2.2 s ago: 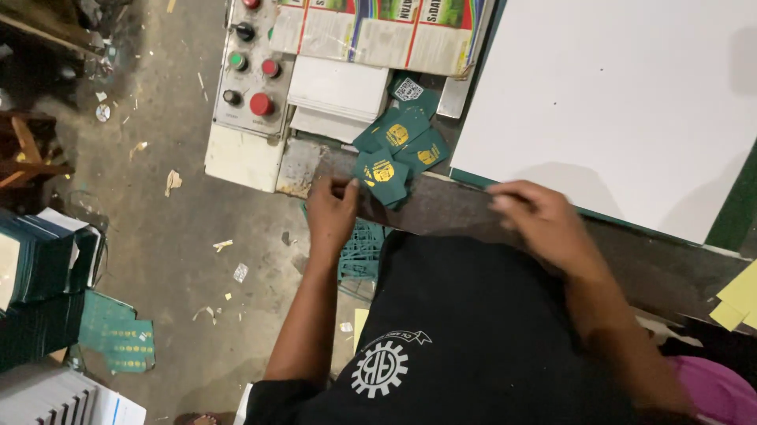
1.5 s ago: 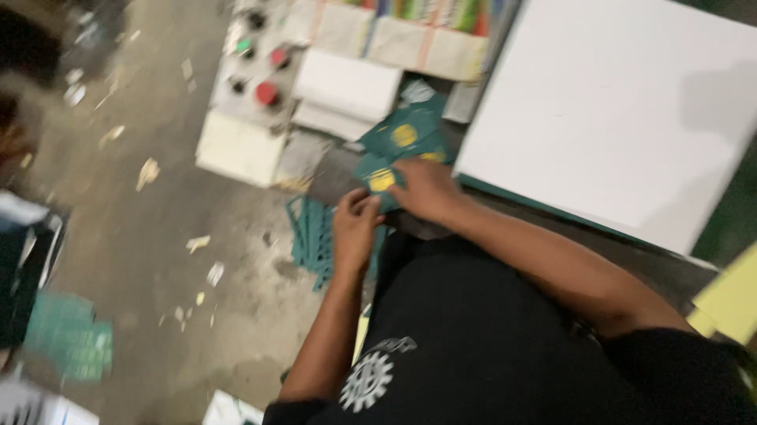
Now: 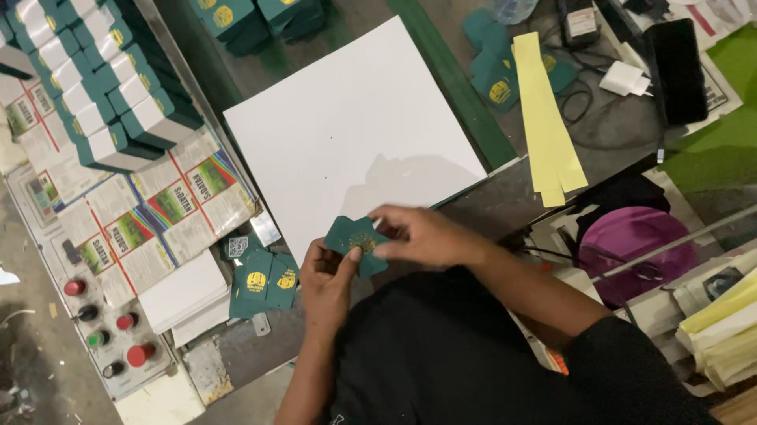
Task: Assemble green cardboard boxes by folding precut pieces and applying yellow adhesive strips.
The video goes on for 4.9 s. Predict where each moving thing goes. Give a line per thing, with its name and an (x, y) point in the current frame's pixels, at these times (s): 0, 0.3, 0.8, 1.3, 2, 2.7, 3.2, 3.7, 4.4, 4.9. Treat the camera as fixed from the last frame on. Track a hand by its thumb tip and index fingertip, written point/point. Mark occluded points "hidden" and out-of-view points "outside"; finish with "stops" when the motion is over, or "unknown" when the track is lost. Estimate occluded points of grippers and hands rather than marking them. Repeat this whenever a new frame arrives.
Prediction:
bunch of green cards with yellow logos: (356, 244) (349, 253) (348, 260) (345, 260) (325, 227) (331, 203) (340, 196) (320, 200) stops
loose pile of green cards: (492, 61) (492, 61) (483, 30) (476, 32) (384, 106) (296, 220) hidden hidden hidden hidden
left hand: (354, 252)/(346, 246) (346, 258)/(337, 260) (345, 265)/(338, 264) (341, 264)/(334, 267) (320, 234)/(313, 234) (321, 215)/(314, 214) (330, 206)/(327, 196) (331, 227)/(256, 204) (342, 220)/(299, 176) (342, 219)/(301, 175)
right hand: (381, 241)/(371, 213) (490, 84)/(517, 44) (478, 54)/(509, 26) (470, 63)/(504, 36) (418, 119)/(422, 90) (334, 205)/(331, 190) (328, 211)/(326, 180) (343, 213)/(321, 180) (347, 223)/(328, 194) (347, 222)/(317, 188)

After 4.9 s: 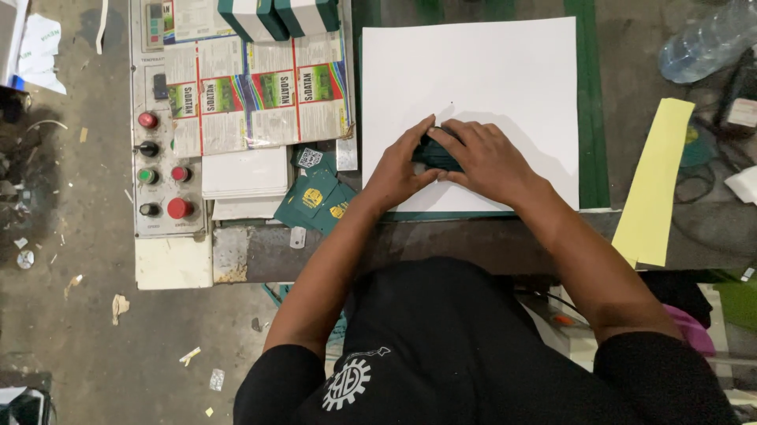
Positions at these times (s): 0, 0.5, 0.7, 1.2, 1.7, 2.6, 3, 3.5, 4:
bunch of green cards with yellow logos: (436, 150) (439, 153) (451, 151) (449, 152) (463, 151) stops
right hand: (443, 181)/(435, 135) (446, 177)/(442, 127) (451, 185)/(458, 126) (426, 175)/(444, 103) (520, 130)/(507, 101) (460, 170)/(474, 125) (459, 170)/(472, 126) (463, 173)/(490, 122) (466, 171)/(494, 123)

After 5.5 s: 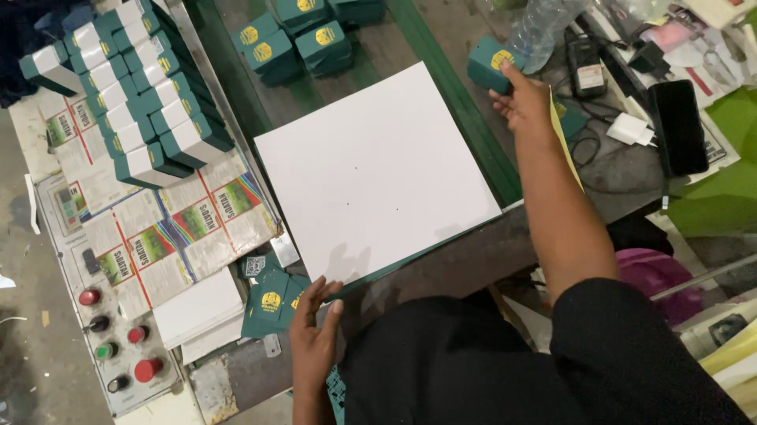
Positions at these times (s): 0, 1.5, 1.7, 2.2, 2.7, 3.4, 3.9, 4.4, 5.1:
bunch of green cards with yellow logos: (493, 64) (459, 81) stops
yellow adhesive strip: (500, 181) (500, 181) (500, 181) (500, 181) (525, 160) (520, 165) (530, 177) (439, 191) (301, 243)
left hand: (339, 304)/(324, 280) (343, 309)/(331, 289) (348, 309)/(336, 289) (348, 306)/(338, 287) (347, 301)/(338, 283) (348, 298)/(337, 279) (349, 297)/(338, 279) (355, 295)/(349, 277) (357, 274)/(360, 279)
right hand: (506, 63)/(504, 71) (548, 146)/(571, 142) (528, 170)/(559, 161) (531, 175)/(554, 161) (546, 161)/(548, 162) (542, 159)/(551, 154) (560, 149)/(563, 148) (490, 168)/(494, 151) (359, 229)/(361, 206)

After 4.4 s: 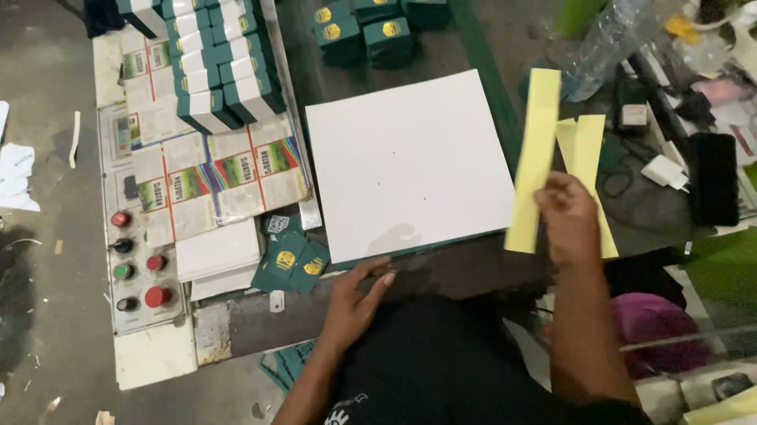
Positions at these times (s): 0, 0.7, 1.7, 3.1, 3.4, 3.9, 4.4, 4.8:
yellow adhesive strip: (533, 161) (395, 193) (359, 185) (350, 183) (348, 194) (354, 201) (360, 199) (363, 197)
left hand: (390, 277)/(388, 261) (393, 263)/(394, 269) (393, 253)/(394, 255) (390, 253)/(388, 252) (388, 259)/(384, 261) (391, 267)/(386, 267) (388, 270)/(386, 265) (393, 274)/(394, 266)
right hand: (539, 192)/(545, 179) (405, 221)/(410, 200) (395, 254)/(396, 226) (396, 251)/(400, 233) (394, 255)/(399, 241) (397, 262)/(397, 241) (402, 258)/(396, 249) (398, 258)/(400, 254)

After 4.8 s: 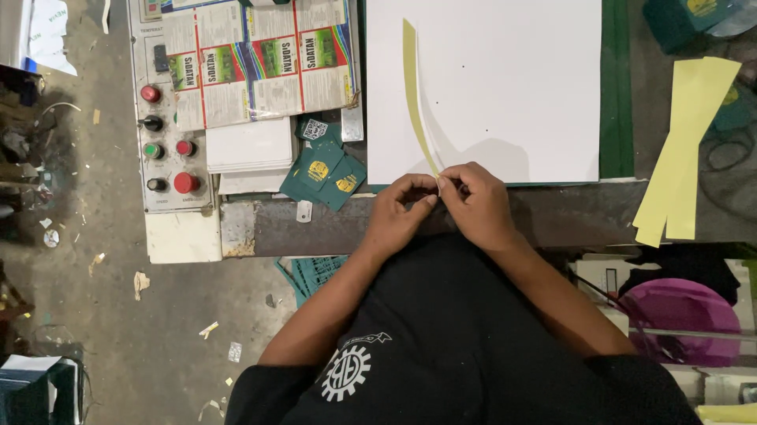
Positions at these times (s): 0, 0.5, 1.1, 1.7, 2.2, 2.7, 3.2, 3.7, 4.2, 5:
yellow adhesive strip: (414, 99) (413, 122) (433, 127) (443, 101) (448, 64) stops
thick stack of green cards: outside outside outside outside outside outside outside outside outside (479, 42)
small yellow backing paper scrap: hidden (457, 181) (642, 141) (639, 163) hidden hidden hidden hidden hidden (679, 129)
left hand: (432, 195)/(434, 187) (428, 179)/(428, 192) (437, 188)/(429, 206) (440, 171)/(430, 178) (430, 154)/(424, 163) (417, 145)/(415, 149) (411, 140)/(410, 144) (413, 130)/(411, 136) (417, 131)/(416, 136) (462, 150)/(420, 75)
right hand: (441, 180)/(444, 175) (468, 171)/(466, 169) (662, 134)/(667, 139) (658, 141)/(666, 141) outside outside outside outside outside (480, 133)/(479, 59)

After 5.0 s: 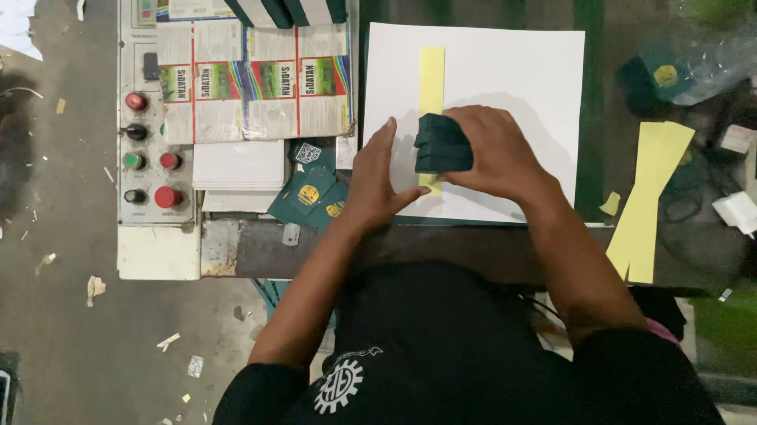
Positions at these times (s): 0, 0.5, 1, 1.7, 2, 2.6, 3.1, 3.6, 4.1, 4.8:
thick stack of green cards: (444, 144) (432, 158) (431, 152) (431, 151) (431, 149) (443, 164) (433, 208) (419, 182) (433, 181) (434, 149)
left hand: (425, 194)/(391, 122) (421, 191)/(404, 121) (427, 184)/(398, 123) (422, 181)/(393, 127) (421, 178)/(395, 129) (424, 196)/(409, 132) (378, 176)/(421, 194) (391, 188)/(404, 178) (413, 190)/(391, 142) (419, 149)/(388, 132)
right hand: (443, 182)/(447, 114) (436, 182)/(459, 113) (427, 169)/(452, 118) (427, 185)/(463, 118) (432, 182)/(464, 121) (447, 201)/(463, 131) (466, 237)/(461, 207) (473, 201)/(471, 148) (464, 184)/(458, 155) (460, 147)/(454, 146)

